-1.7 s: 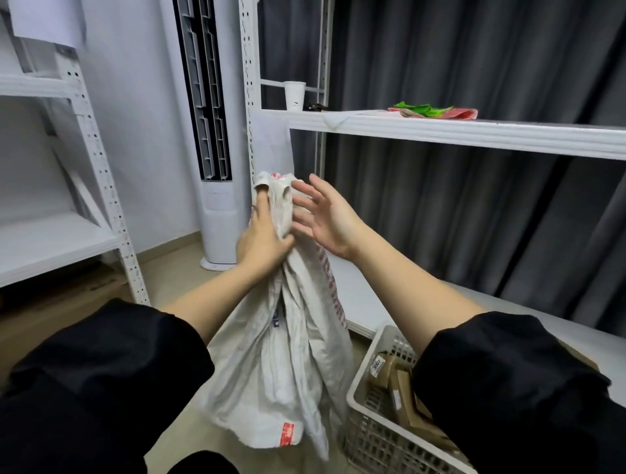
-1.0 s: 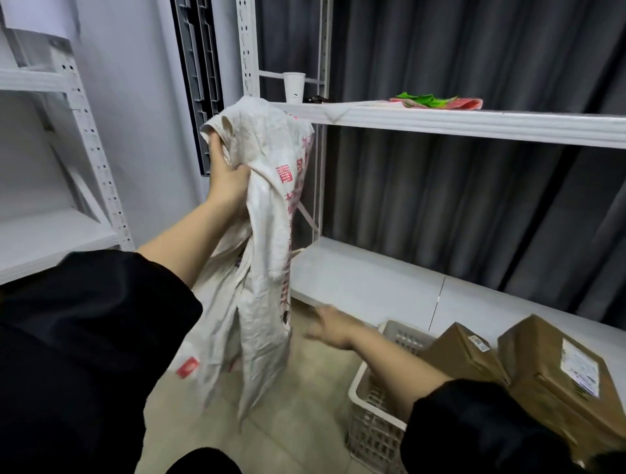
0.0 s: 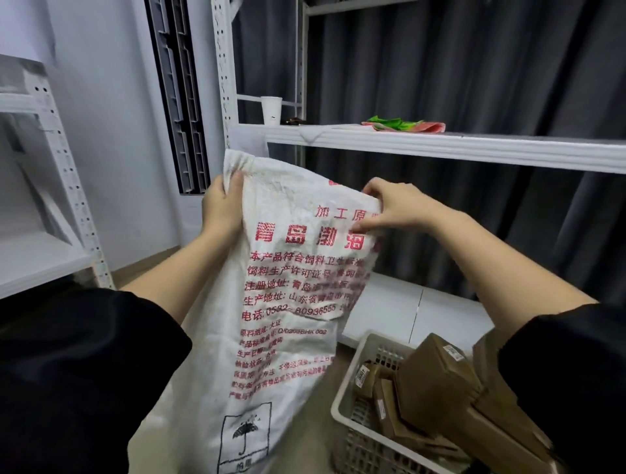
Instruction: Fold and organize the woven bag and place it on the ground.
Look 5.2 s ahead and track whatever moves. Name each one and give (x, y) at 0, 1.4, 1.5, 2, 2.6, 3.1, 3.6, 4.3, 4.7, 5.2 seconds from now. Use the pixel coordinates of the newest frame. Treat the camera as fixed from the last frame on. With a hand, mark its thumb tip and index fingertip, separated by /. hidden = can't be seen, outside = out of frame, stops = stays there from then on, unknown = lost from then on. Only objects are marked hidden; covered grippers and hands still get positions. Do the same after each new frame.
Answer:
white woven bag with red print: (279, 313) (316, 308) (314, 296) (340, 279) (328, 299) (324, 326) (305, 329) (281, 338) (319, 296) (330, 267)
left hand: (238, 170)/(244, 182) (233, 195)/(253, 216) (254, 233)/(269, 244) (301, 267)/(304, 264) (272, 242)/(272, 245) (274, 234)/(280, 244) (254, 228)/(259, 228) (326, 217)/(330, 227) (327, 228)/(314, 199) (302, 239)/(289, 198)
right hand: (346, 226)/(358, 203) (352, 236)/(348, 232) (360, 225)/(354, 223) (377, 214)/(367, 212) (405, 210)/(400, 216) (388, 242)/(389, 241) (407, 248)/(421, 243) (315, 286)/(323, 248) (364, 246)/(376, 247) (398, 233)/(383, 239)

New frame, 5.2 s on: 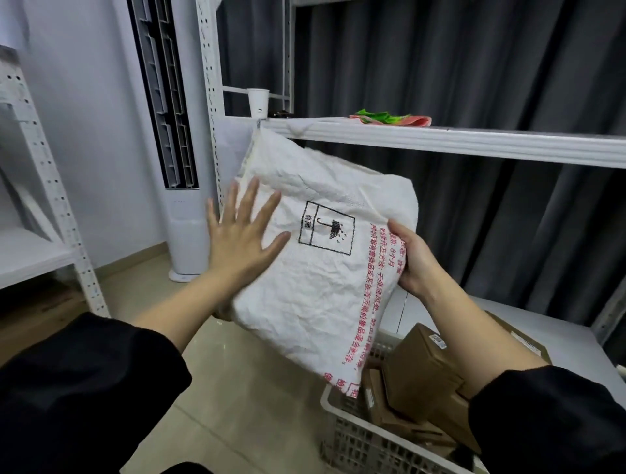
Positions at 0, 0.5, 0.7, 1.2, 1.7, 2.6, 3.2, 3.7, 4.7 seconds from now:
white woven bag with red print: (318, 259) (339, 265) (344, 273) (325, 297) (275, 295) (263, 383) (258, 398) (249, 379) (251, 370)
left hand: (289, 231)/(276, 190) (280, 242)/(295, 250) (278, 253)/(302, 259) (261, 270)/(276, 277) (236, 282)/(234, 281) (250, 390)/(244, 376) (247, 431)/(241, 403) (245, 434)/(238, 419) (276, 354)/(271, 363)
right hand: (384, 224)/(369, 230) (408, 212)/(388, 211) (405, 211)/(395, 216) (386, 236)/(391, 244) (309, 296)/(323, 284) (292, 394)/(298, 374) (274, 435)/(283, 413) (285, 444)/(283, 416) (294, 360)/(296, 360)

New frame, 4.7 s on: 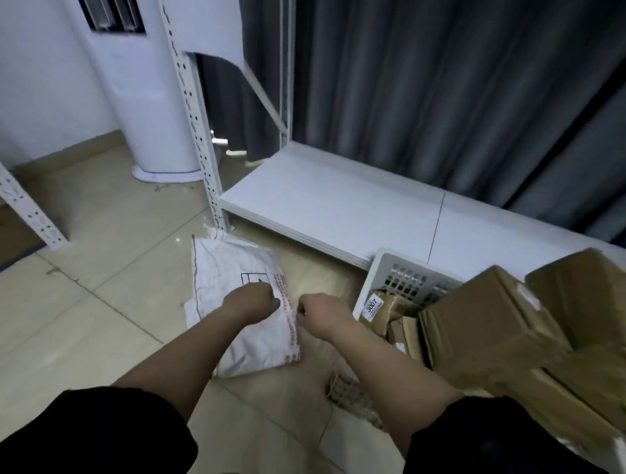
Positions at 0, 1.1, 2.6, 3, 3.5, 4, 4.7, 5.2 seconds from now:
left hand: (273, 298)/(266, 309) outside outside outside outside outside outside outside
right hand: (301, 309)/(302, 306) outside outside outside outside outside outside outside

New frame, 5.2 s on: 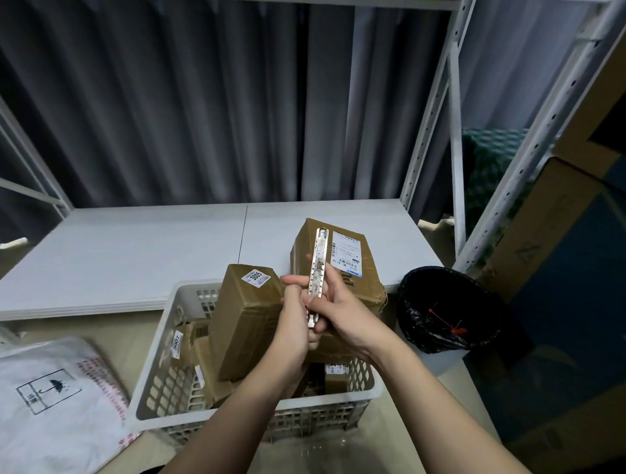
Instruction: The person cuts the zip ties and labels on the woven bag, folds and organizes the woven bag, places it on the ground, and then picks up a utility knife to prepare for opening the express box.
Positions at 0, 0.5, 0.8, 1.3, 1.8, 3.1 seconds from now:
metal utility knife: (317, 277) (330, 267) (328, 274) (380, 272) (407, 247) hidden
left hand: (298, 280)/(325, 304) (328, 298)/(340, 293) (325, 308)/(340, 304) (370, 301)/(357, 307) (409, 273)/(396, 267) (373, 261)/(371, 257)
right hand: (304, 292)/(303, 257) (324, 275)/(318, 266) (313, 292)/(310, 281) (360, 287)/(364, 304) (405, 261)/(405, 266) (369, 282)/(369, 277)

